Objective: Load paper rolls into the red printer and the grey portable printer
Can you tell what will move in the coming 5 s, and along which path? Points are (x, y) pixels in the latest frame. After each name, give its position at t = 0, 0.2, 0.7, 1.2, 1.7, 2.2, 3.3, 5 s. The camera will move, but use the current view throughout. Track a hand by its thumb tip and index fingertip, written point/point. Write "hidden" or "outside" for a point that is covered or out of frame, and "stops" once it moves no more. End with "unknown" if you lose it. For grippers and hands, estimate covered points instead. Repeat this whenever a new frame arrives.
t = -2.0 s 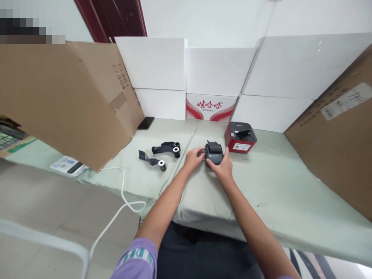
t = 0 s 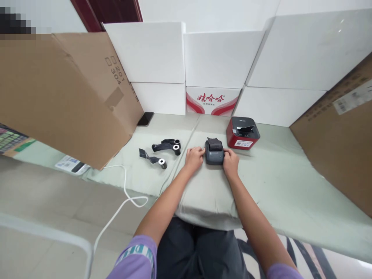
paper roll with plain black tail: hidden hidden hidden (214, 145) (214, 145) (216, 144) (169, 140) hidden
right hand: (226, 152)/(221, 150) (226, 152)/(221, 150) (225, 148)/(222, 142) (223, 136)/(218, 134) (225, 148)/(220, 148) (216, 149)/(214, 145) (164, 143)/(167, 138) (159, 161)/(158, 157)

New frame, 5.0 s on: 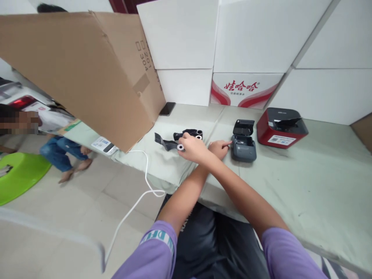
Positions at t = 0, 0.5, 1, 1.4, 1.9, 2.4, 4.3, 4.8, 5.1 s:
grey portable printer: (244, 147) (244, 147) (244, 147) (244, 147) (244, 147) (244, 147) (243, 145) (303, 169) (308, 169)
paper roll with mottled black tail: (180, 146) (218, 125) (252, 130) (244, 135) (242, 136) (240, 141) hidden hidden hidden
left hand: (225, 147)/(233, 143) (225, 147)/(232, 143) (226, 147)/(232, 143) (225, 147)/(232, 142) (225, 147)/(232, 142) (225, 147)/(231, 142) (226, 146)/(233, 134) stops
right hand: (181, 150)/(180, 146) (216, 125)/(214, 111) (255, 127)/(245, 124) (244, 137)/(238, 134) (244, 137)/(237, 133) (242, 139)/(234, 133) (231, 153)/(252, 138) (284, 173)/(314, 164) (294, 178)/(331, 161)

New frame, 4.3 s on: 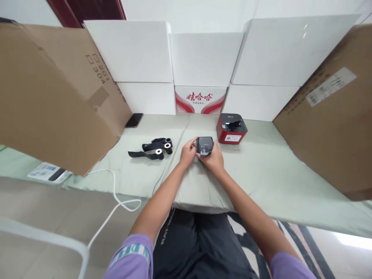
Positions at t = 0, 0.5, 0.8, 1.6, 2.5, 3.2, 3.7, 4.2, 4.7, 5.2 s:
grey portable printer: (205, 146) (245, 157) stops
red printer with dark lid: (231, 129) (231, 129) (231, 129) (222, 128) (205, 145) stops
white paper roll with black tail: hidden hidden hidden hidden (204, 145) (204, 143) (198, 131) (170, 131) (157, 128) (159, 134)
left hand: (193, 149)/(198, 138) (194, 149)/(198, 138) (193, 150)/(197, 139) (210, 129)/(214, 123) (193, 146)/(194, 138) (202, 144)/(207, 144) (195, 135)/(199, 121) (172, 134)/(173, 128) (162, 131)/(158, 127) (163, 134)/(159, 130)
right hand: (198, 154)/(212, 139) (236, 162)/(254, 152) (243, 165)/(263, 148) (230, 124)/(226, 127) (219, 133)/(211, 133) (219, 134)/(213, 134) stops

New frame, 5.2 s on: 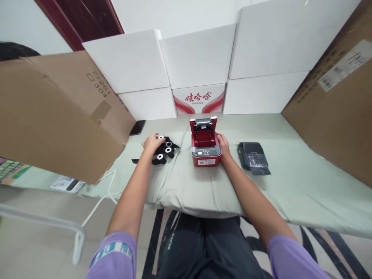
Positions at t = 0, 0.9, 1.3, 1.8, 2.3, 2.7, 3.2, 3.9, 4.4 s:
red printer with dark lid: (206, 147) (205, 147) (205, 147) (205, 149) (206, 148) (206, 148) (207, 149) (206, 147) (224, 125)
paper roll with plain black tail: (160, 158) (168, 146) (188, 141) (203, 140) (204, 141) (205, 145) hidden hidden hidden
left hand: (164, 139)/(160, 135) (172, 142)/(167, 144) (198, 131)/(188, 145) (204, 140)/(204, 137) (207, 140)/(208, 137) (207, 143)/(208, 144) (202, 129)/(205, 133) (193, 145)/(192, 137) (222, 142)/(213, 122)
right hand: (218, 135)/(215, 134) (217, 134)/(214, 134) (217, 134)/(214, 134) (217, 134)/(214, 134) (218, 134)/(214, 134) (218, 135)/(214, 134) (218, 134)/(214, 135) (214, 138)/(212, 135) (234, 118)/(231, 121)

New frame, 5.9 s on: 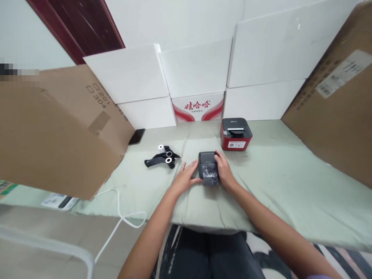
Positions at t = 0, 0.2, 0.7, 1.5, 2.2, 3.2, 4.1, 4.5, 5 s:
paper roll with mottled black tail: hidden hidden hidden hidden hidden (210, 162) (209, 156) (190, 143) (158, 172)
right hand: (215, 155)/(213, 150) (214, 155)/(216, 148) (214, 154)/(217, 148) (215, 155)/(216, 148) (215, 154)/(216, 148) (218, 155)/(217, 147) (212, 156)/(211, 153) (193, 148)/(188, 136) (159, 175)/(158, 168)

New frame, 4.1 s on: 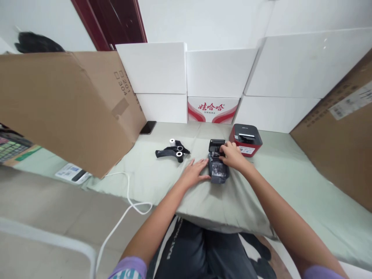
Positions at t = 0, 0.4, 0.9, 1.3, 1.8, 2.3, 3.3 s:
paper roll with mottled black tail: (217, 156) (206, 140) (168, 163) stops
paper roll with plain black tail: (180, 156) (180, 156) (180, 156) (179, 155) (179, 155) (220, 144) (217, 157)
left hand: (210, 177)/(210, 160) (210, 177)/(210, 160) (210, 177)/(210, 160) (205, 170)/(209, 160) (204, 171)/(208, 161) (210, 176)/(210, 159) (210, 177)/(209, 160)
right hand: (220, 157)/(219, 153) (208, 145)/(204, 133) (169, 166)/(168, 160) (177, 154)/(180, 153) (177, 158)/(178, 153) (219, 140)/(214, 133) (224, 146)/(224, 139)

